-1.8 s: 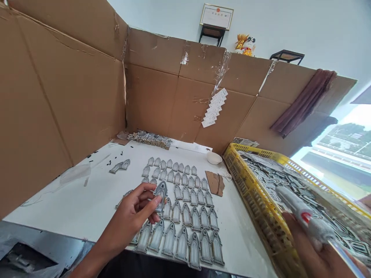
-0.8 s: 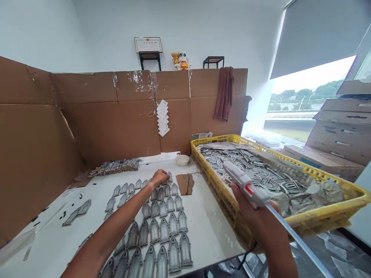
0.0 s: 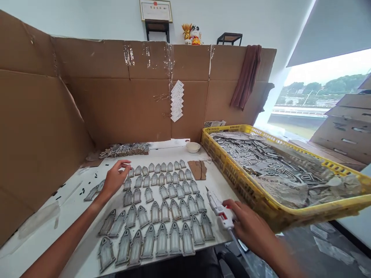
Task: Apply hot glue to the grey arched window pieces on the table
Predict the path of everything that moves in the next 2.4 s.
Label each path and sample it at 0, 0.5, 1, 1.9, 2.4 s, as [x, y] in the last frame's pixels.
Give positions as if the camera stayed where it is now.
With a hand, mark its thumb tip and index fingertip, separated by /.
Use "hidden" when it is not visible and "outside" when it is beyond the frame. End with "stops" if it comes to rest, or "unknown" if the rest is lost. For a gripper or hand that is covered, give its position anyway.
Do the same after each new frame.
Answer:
white hot glue gun: [220, 210] [223, 204] [221, 202] stops
bunch of grey arched window pieces: [207, 227] [207, 227] [207, 227] [203, 235] [193, 241]
left hand: [132, 167]/[131, 164] [124, 173]/[124, 169] stops
right hand: [238, 221]/[222, 207] [238, 215]/[230, 204] [218, 244]/[205, 219] [210, 252]/[196, 226] [201, 259]/[189, 232]

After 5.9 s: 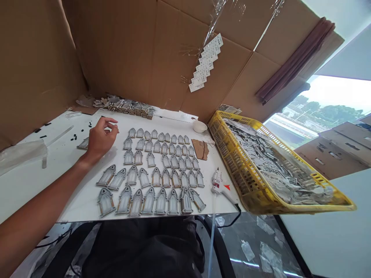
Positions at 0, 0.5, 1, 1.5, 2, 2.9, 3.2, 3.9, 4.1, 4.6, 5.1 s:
bunch of grey arched window pieces: [198, 201] [198, 201] [198, 201] [198, 201] [198, 201] [195, 196] [189, 198] [187, 202] [186, 201] [175, 203] [163, 204]
left hand: [116, 126]/[117, 122] [116, 126]/[117, 122] [116, 126]/[116, 121] [116, 127]/[117, 123] [117, 128]/[118, 123] [118, 128]/[120, 123] [119, 129]/[121, 124] [119, 129]/[121, 125] stops

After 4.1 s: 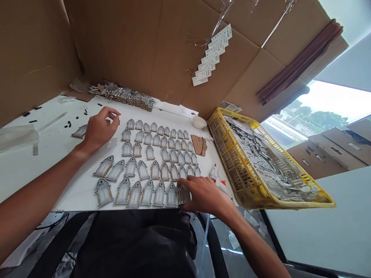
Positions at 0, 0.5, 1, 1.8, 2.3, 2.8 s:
bunch of grey arched window pieces: [183, 195] [172, 196] [160, 196] [150, 194] [151, 200] [149, 199]
right hand: [183, 207]/[179, 187] [173, 209]/[171, 188] [159, 209]/[159, 186] [148, 208]/[148, 184] [152, 216]/[149, 192] [152, 216]/[146, 191]

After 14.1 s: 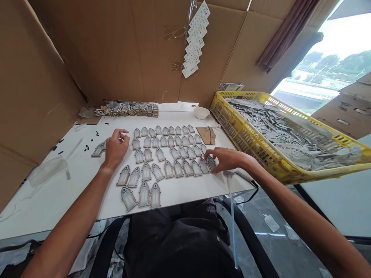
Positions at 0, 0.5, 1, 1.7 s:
bunch of grey arched window pieces: [211, 163] [204, 164] [197, 164] [186, 165]
right hand: [213, 172]/[205, 159] [205, 174]/[197, 159] [201, 174]/[191, 160] [192, 174]/[182, 161]

